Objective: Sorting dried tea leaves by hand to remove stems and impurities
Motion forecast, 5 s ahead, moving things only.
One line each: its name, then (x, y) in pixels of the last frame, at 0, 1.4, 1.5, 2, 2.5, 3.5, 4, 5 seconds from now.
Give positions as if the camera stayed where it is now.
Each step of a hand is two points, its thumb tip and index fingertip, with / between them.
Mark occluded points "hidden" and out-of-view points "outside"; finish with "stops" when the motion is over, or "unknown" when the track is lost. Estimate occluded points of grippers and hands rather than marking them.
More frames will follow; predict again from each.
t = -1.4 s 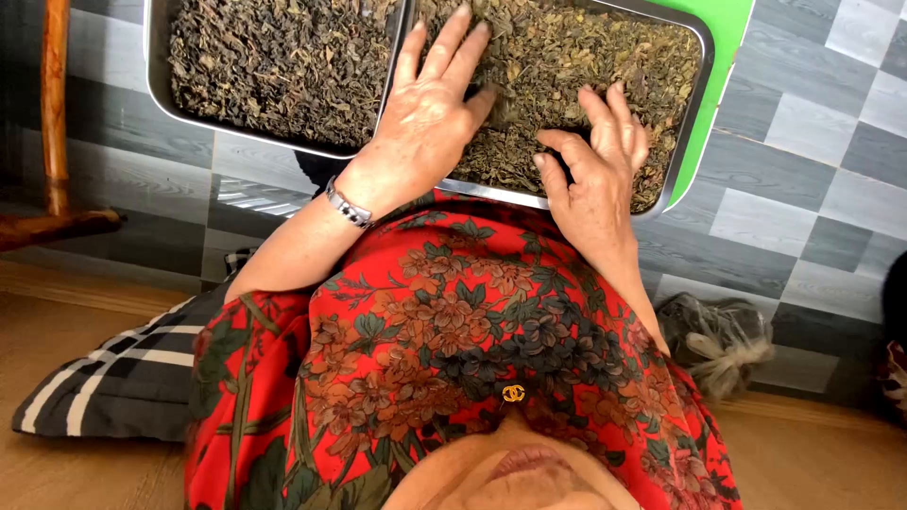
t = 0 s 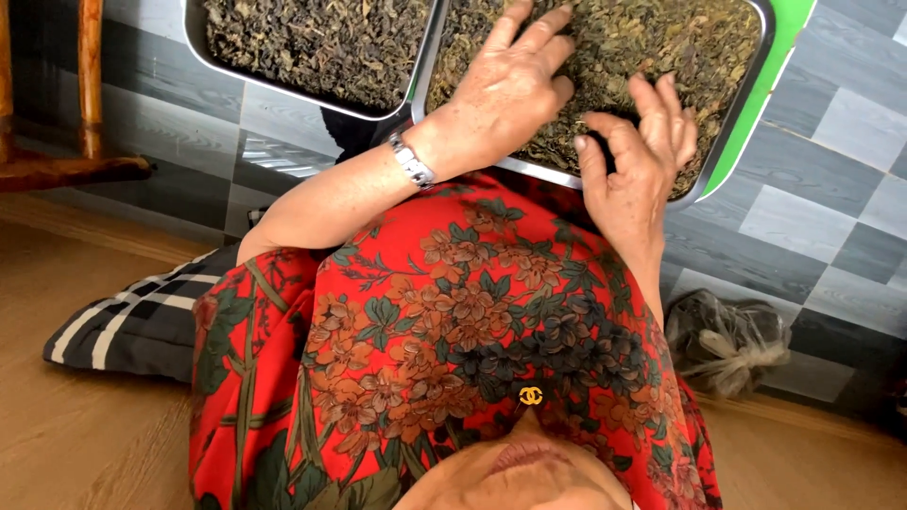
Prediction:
left hand: (565, 91)/(553, 87) outside (363, 11)/outside (354, 13)/outside (482, 32)/(471, 18) (496, 50)/(496, 33) (510, 81)/(496, 76) (538, 120)/(531, 108)

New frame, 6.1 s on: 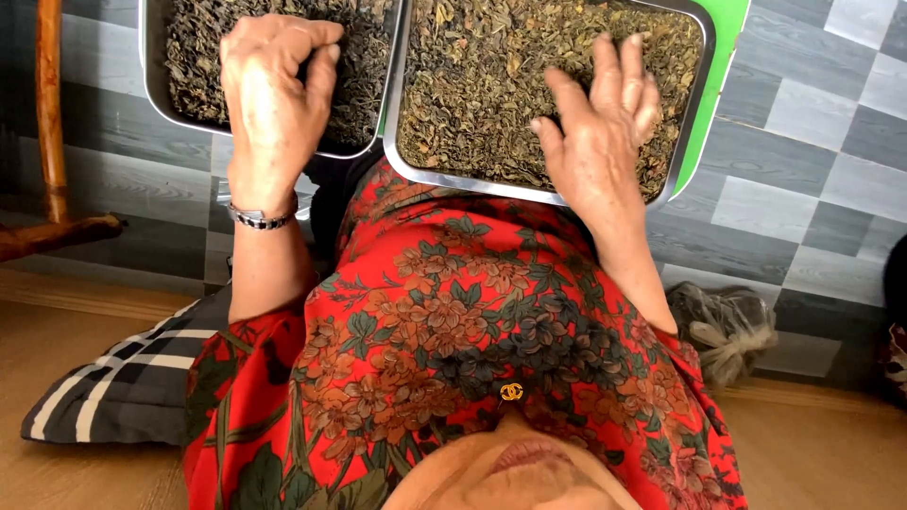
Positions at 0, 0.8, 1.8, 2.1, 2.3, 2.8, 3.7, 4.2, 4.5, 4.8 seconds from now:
left hand: (330, 46)/(341, 39) (327, 57)/(329, 40) (509, 88)/(514, 91) (537, 86)/(539, 90) (536, 88)/(539, 88) (536, 86)/(538, 90) (497, 104)/(505, 87) (504, 88)/(514, 88) (510, 80)/(513, 89) (510, 81)/(516, 83)
right hand: (530, 123)/(548, 73) (544, 118)/(555, 120) (556, 134)/(563, 116) (554, 134)/(562, 117) (553, 134)/(560, 117) (551, 135)/(560, 118) stops

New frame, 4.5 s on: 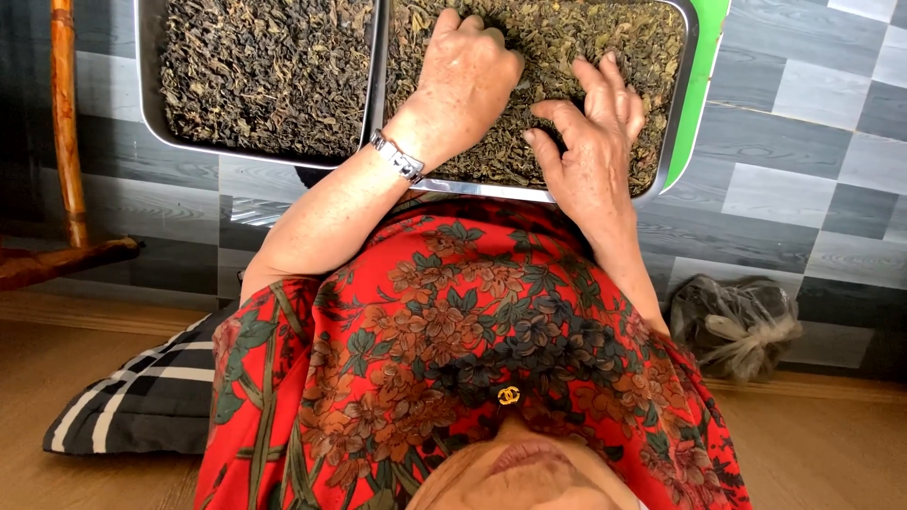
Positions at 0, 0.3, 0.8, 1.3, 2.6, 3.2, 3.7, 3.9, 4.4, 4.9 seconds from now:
small dried tea leaf: hidden hidden hidden hidden hidden hidden hidden hidden (491, 104) (522, 115)
left hand: (490, 75)/(494, 83) (489, 76)/(495, 77) (470, 75)/(465, 88) (476, 77)/(491, 79) (462, 83)/(484, 82) (462, 82)/(474, 78) (274, 48)/(270, 40) (284, 51)/(282, 39) (334, 64)/(334, 59) (514, 125)/(519, 100)
right hand: (530, 131)/(536, 112) (527, 131)/(535, 111) (527, 129)/(535, 110) (536, 121)/(547, 103) (540, 122)/(545, 102) (533, 123)/(540, 103) (497, 112)/(497, 115) (484, 125)/(475, 104) (492, 106)/(494, 98) (528, 117)/(515, 103)

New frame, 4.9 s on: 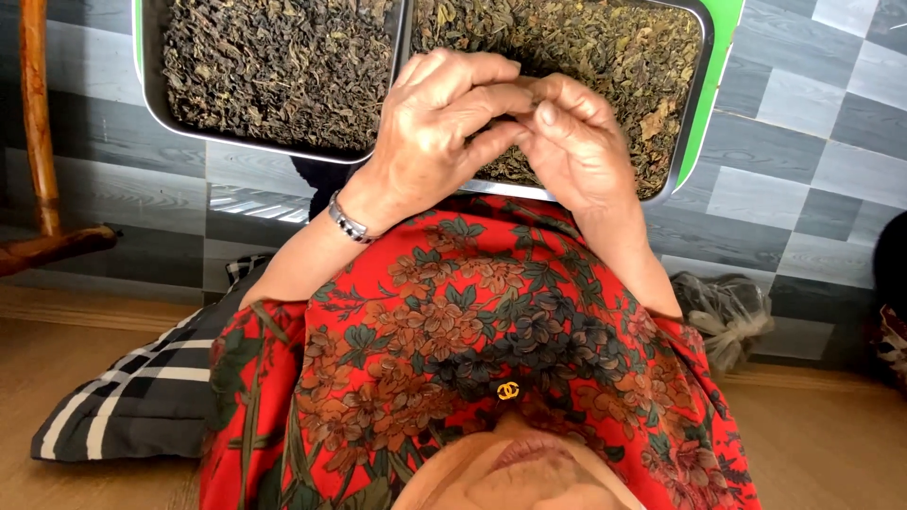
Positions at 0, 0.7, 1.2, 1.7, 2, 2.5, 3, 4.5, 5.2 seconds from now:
left hand: (525, 121)/(532, 96) (507, 100)/(503, 99) (266, 22)/(269, 25) (316, 43)/(316, 28) (335, 50)/(334, 34) (350, 57)/(350, 40) (354, 60)/(354, 45) (409, 87)/(413, 101) (461, 86)/(466, 78)
right hand: (538, 113)/(526, 98) (524, 116)/(505, 93) (528, 138)/(535, 130) (509, 159)/(502, 146) (505, 150)/(503, 151) (505, 143)/(508, 153) (495, 149)/(495, 155) (495, 150)/(490, 115) (539, 130)/(548, 122)

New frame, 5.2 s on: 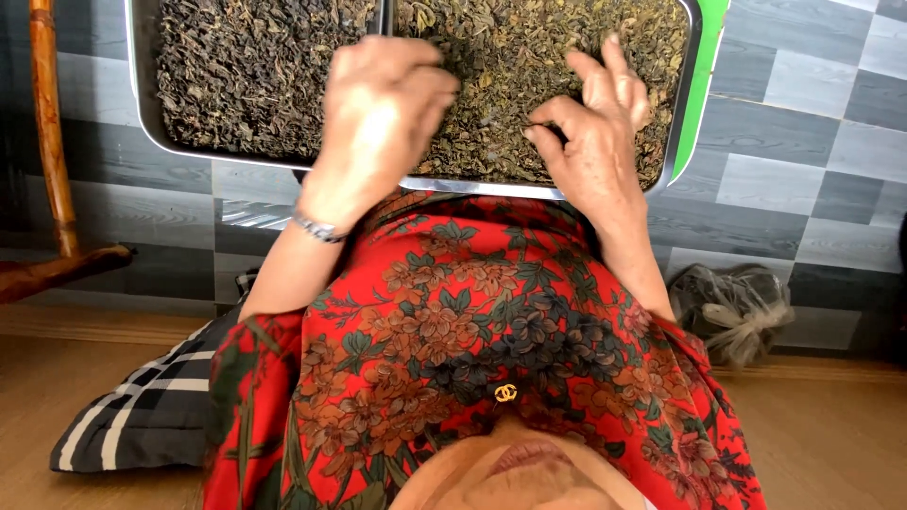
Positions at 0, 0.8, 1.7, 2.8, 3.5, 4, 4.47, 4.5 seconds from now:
dried tea leaf with stem: hidden hidden hidden hidden hidden (522, 138) (529, 119) (529, 119)
left hand: (446, 90)/(449, 82) (501, 104)/(499, 101) (496, 103)/(485, 98) (377, 52)/(392, 36) (325, 52)/(323, 26) (352, 64)/(353, 43) (487, 138)/(492, 114) (494, 141)/(498, 113)
right hand: (528, 128)/(537, 120) (542, 116)/(546, 103) (536, 120)/(543, 107) (541, 127)/(546, 115) (536, 128)/(538, 134) (527, 136)/(528, 135) (534, 117)/(530, 114) (535, 117)/(530, 114)

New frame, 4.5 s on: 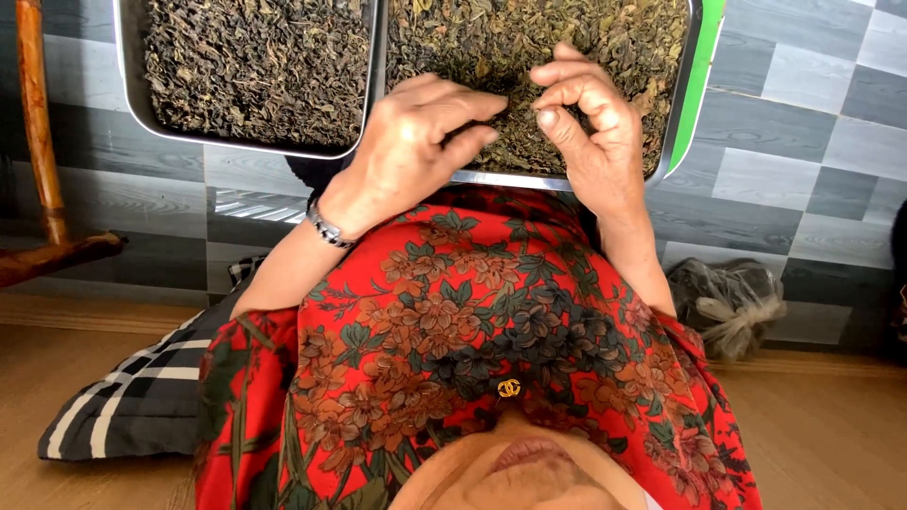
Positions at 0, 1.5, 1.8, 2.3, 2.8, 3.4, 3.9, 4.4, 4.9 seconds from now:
left hand: (499, 132)/(504, 103) (499, 105)/(508, 105) (494, 107)/(509, 110) (525, 162)/(517, 138) (266, 25)/(259, 33) (22, 56)/(75, 8) (10, 44)/outside outside (257, 218)/(227, 199)
right hand: (542, 109)/(536, 105) (540, 123)/(528, 125) (545, 121)/(527, 124) (543, 118)/(532, 120) (637, 95)/(655, 74) (715, 79)/(698, 70) (739, 84)/(717, 65) (729, 110)/(703, 82) (695, 159)/(676, 128)

